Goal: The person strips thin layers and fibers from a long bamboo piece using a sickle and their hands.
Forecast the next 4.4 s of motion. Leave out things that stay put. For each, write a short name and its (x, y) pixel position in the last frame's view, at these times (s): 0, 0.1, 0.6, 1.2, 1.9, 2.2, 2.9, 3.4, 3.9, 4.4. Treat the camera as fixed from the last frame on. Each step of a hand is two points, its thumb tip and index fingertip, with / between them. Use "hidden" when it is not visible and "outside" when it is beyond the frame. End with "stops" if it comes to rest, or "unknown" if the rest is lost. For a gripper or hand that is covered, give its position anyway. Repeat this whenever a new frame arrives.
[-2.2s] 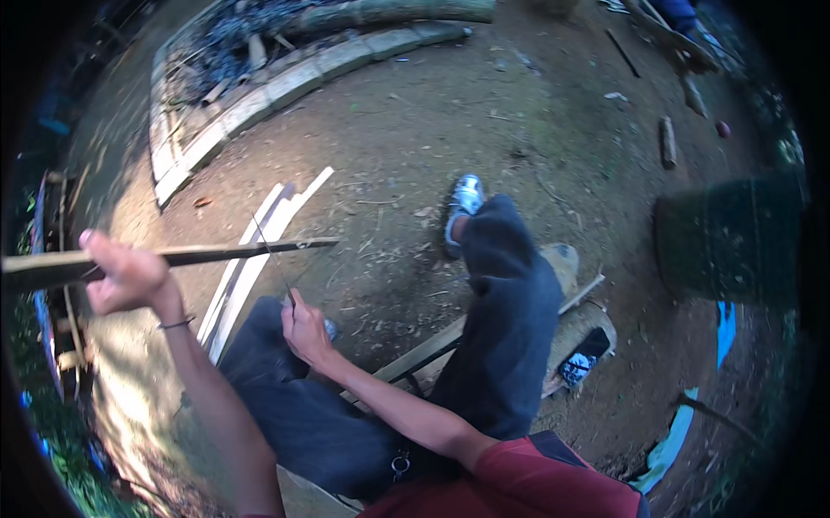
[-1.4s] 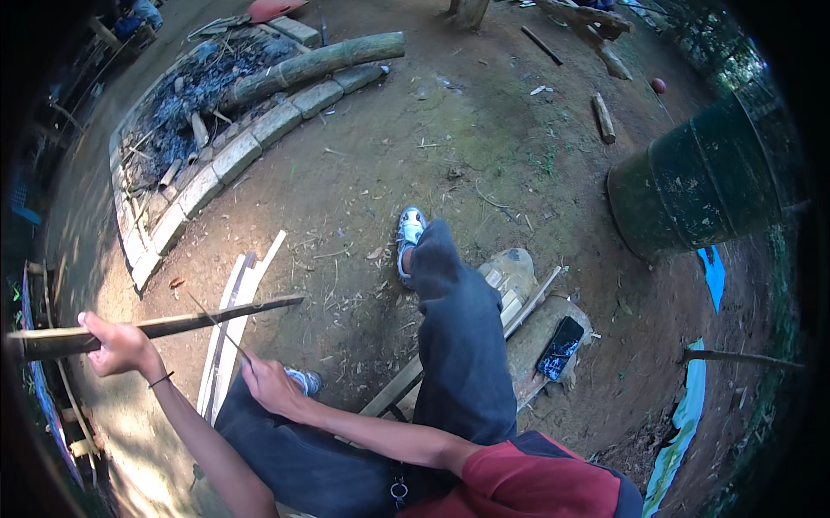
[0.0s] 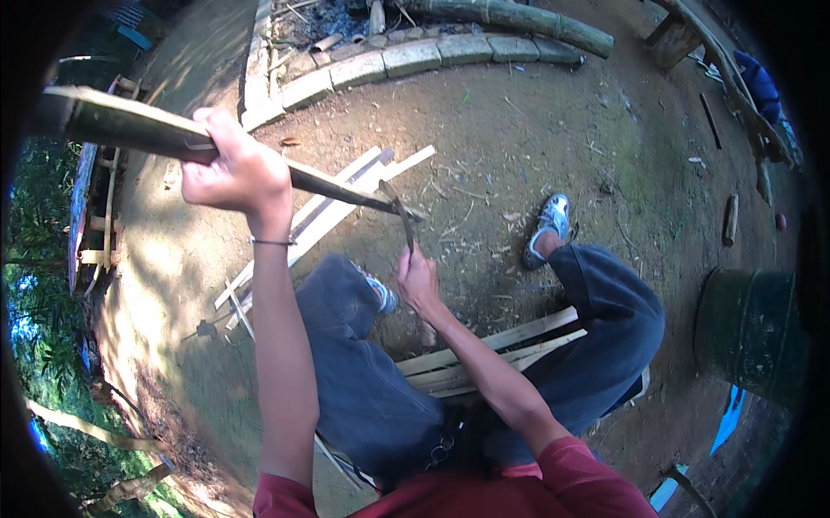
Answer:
long split bamboo slat: (298, 176) (298, 176) (306, 177) (319, 157) (338, 124) (337, 117) (343, 117) (352, 113) (349, 107) (361, 108)
curved sickle with wooden handle: (407, 231) (409, 227) (403, 228) (382, 231) (392, 226) (401, 213) (402, 212) (420, 220) (427, 223) (425, 229)
left hand: (205, 108)/(232, 116) (214, 116)/(228, 124) (210, 117)/(235, 129) (225, 87)/(248, 101) (268, 35)/(280, 70) (263, 24)/(276, 58) (273, 25)/(284, 63) (290, 15)/(294, 62) (284, 16)/(295, 39) (302, 12)/(315, 45)
right hand: (404, 249)/(405, 245) (406, 248)/(406, 245) (402, 252)/(400, 251) (381, 255)/(383, 252) (393, 249)/(394, 242) (403, 234)/(402, 231) (401, 236)/(397, 232) (416, 237)/(419, 238) (427, 254)/(433, 251) (419, 253)/(428, 253)

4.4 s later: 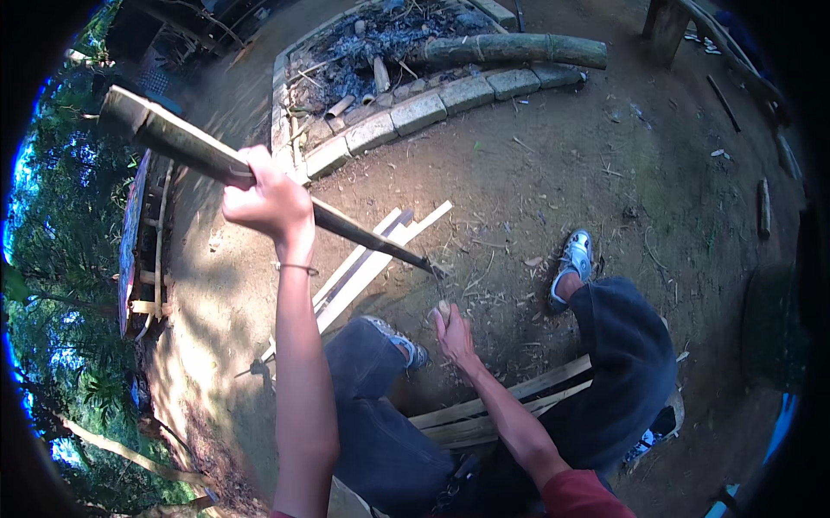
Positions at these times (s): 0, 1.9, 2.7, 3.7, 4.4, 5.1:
long split bamboo slat: (322, 214) (337, 217) (313, 228) (293, 254) (315, 212) (315, 206)
curved sickle with wooden handle: (441, 287) (462, 269) (474, 257) (450, 264) (422, 283) (436, 285)
left hand: (250, 142)/(272, 165) (268, 137)/(283, 161) (245, 161)/(265, 182) (221, 214)/(239, 234) (235, 146)/(254, 164) (236, 142)/(253, 164)
right hand: (436, 311)/(446, 310) (470, 297)/(457, 314) (486, 284)/(463, 296) (442, 297)/(445, 301) (427, 307)/(430, 306) (434, 303)/(438, 302)

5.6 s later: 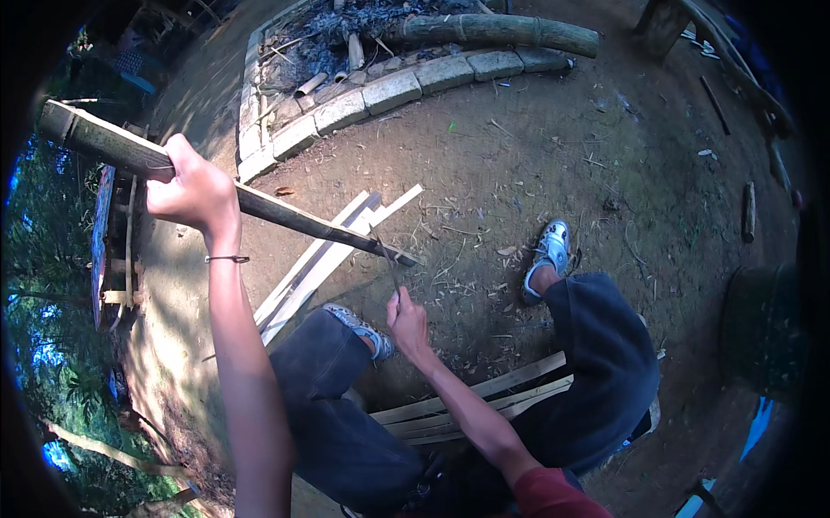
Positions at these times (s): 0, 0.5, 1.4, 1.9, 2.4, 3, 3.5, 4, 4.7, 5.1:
long split bamboo slat: (259, 205) (252, 205) (226, 271) (187, 229) (171, 247) (204, 275) (199, 294) (203, 295) (199, 276) (208, 264)
curved sickle with wooden handle: (393, 273) (418, 282) (363, 269) (360, 262) (342, 264) (365, 262) (342, 274) (333, 285) (372, 272) (335, 281)
left hand: (171, 140)/(189, 162) (170, 141)/(186, 160) (152, 246)/(182, 255) (126, 226)/(174, 158) (81, 233)/(121, 190) (96, 234)/(150, 202) (89, 251)/(140, 221) (81, 280)/(130, 244) (68, 277)/(123, 237) (60, 264)/(119, 221)
right hand: (396, 298)/(399, 297) (418, 303)/(422, 305) (362, 304)/(364, 306) (359, 301)/(360, 305) (350, 302)/(351, 307) (365, 304)/(365, 303) (345, 315)/(347, 316) (339, 330)/(344, 325) (374, 308)/(378, 306) (337, 319)/(339, 313)

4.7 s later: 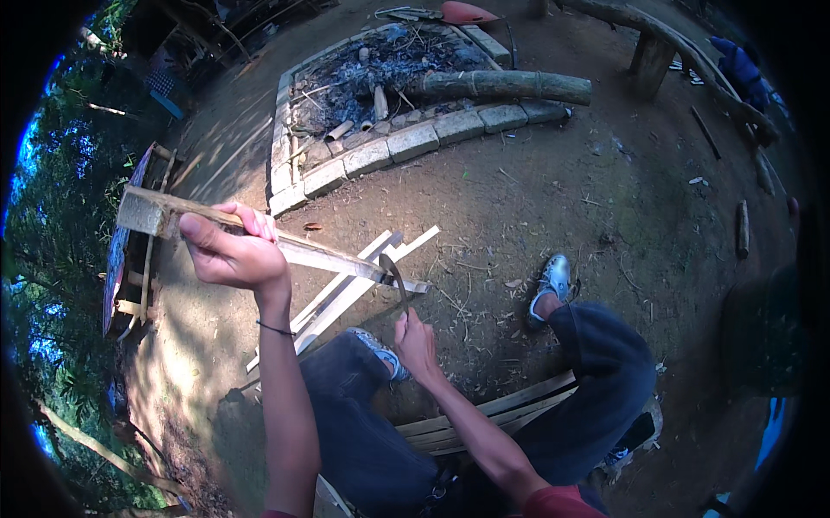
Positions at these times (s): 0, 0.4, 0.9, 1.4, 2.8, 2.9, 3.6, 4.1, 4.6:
long split bamboo slat: (296, 250) (305, 243) (307, 246) (315, 239) (301, 242) (299, 244) (316, 235) (311, 234) (324, 229)
curved sickle with wooden handle: (402, 291) (381, 283) (408, 293) (386, 286) (375, 292) (363, 295) (376, 295) (396, 289) (425, 289)
left hand: (182, 224)/(231, 213) (182, 209)/(233, 199) (186, 212)/(244, 200) (197, 199)/(250, 194) (180, 211)/(235, 200) (179, 206)/(236, 198) (194, 190)/(250, 184) (193, 189)/(248, 182) (201, 180)/(262, 178)
right hand: (403, 320)/(405, 320) (381, 311)/(380, 310) (408, 318)/(406, 320) (383, 318)/(383, 312) (373, 321)/(374, 316) (367, 323)/(370, 314) (379, 322)/(381, 314) (391, 314)/(387, 318) (415, 306)/(414, 309)

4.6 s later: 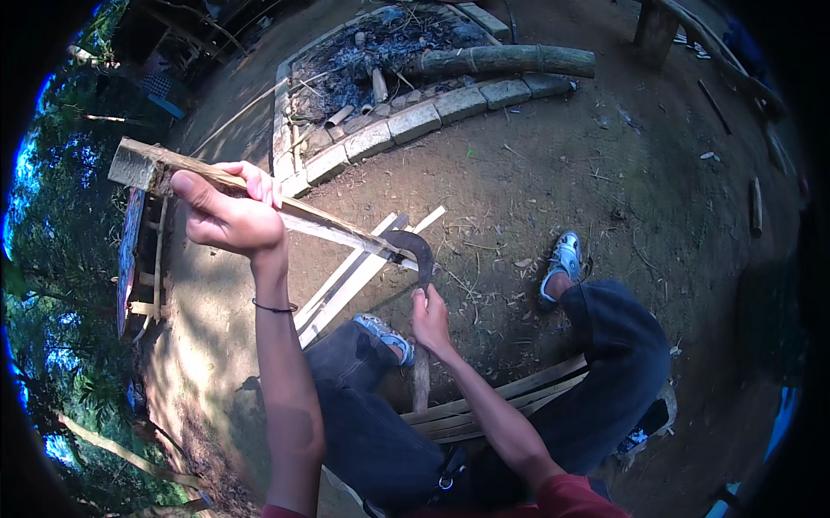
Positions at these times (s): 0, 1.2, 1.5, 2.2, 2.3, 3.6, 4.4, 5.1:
long split bamboo slat: (301, 216) (297, 205) (301, 194) (298, 187) (302, 183) (286, 202) (294, 146) (277, 164)
curved sickle with wooden handle: (425, 271) (433, 283) (454, 267) (439, 269) (447, 266) (444, 273) (448, 245) (407, 259)
left hand: (167, 181)/(234, 170) (162, 165)/(219, 158) (164, 148)/(219, 141) (172, 129)/(223, 130) (175, 125)/(225, 125) (156, 152)/(204, 145) (213, 77)/(253, 90) (185, 104)/(234, 110)
right hand: (416, 289)/(415, 292) (430, 301)/(437, 298) (443, 285)/(446, 286) (437, 284)/(439, 287) (441, 282)/(441, 287) (449, 292)/(455, 291) (433, 283)/(432, 294) (415, 282)/(415, 288)

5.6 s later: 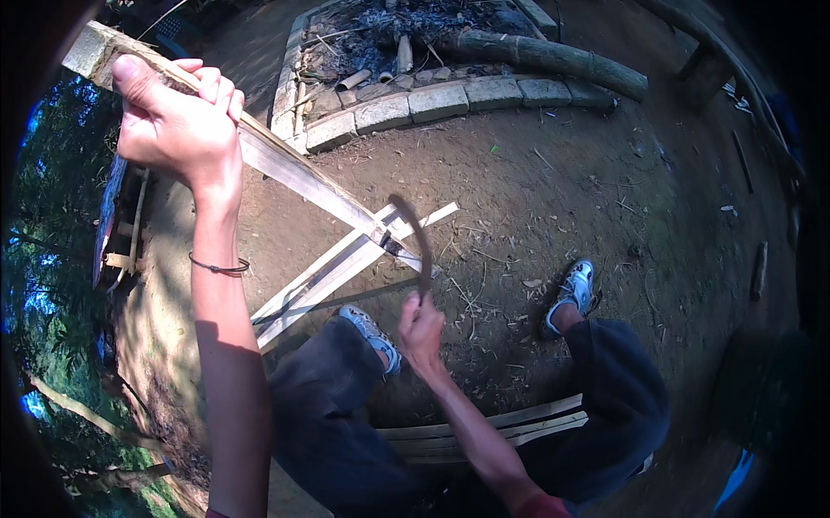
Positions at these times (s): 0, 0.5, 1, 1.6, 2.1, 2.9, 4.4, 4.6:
long split bamboo slat: (276, 158) (256, 181) (268, 177) (278, 165) (271, 168) (291, 160) (281, 180) (273, 181)
curved sickle with wooden handle: (427, 265) (421, 263) (415, 273) (429, 275) (416, 280) (435, 271) (448, 312) (448, 307)
left hand: (114, 77)/(190, 77) (103, 94)/(176, 91) (105, 93)/(183, 90) (112, 70)/(194, 70) (108, 82)/(187, 83) (126, 54)/(213, 56) (110, 81)/(193, 81) (106, 85)/(183, 80)
right hand: (415, 295)/(410, 301) (399, 298)/(400, 304) (401, 302)/(396, 311) (413, 301)/(403, 312) (414, 303)/(413, 309) (422, 293)/(413, 306) (443, 324)/(446, 330) (446, 323)/(447, 331)

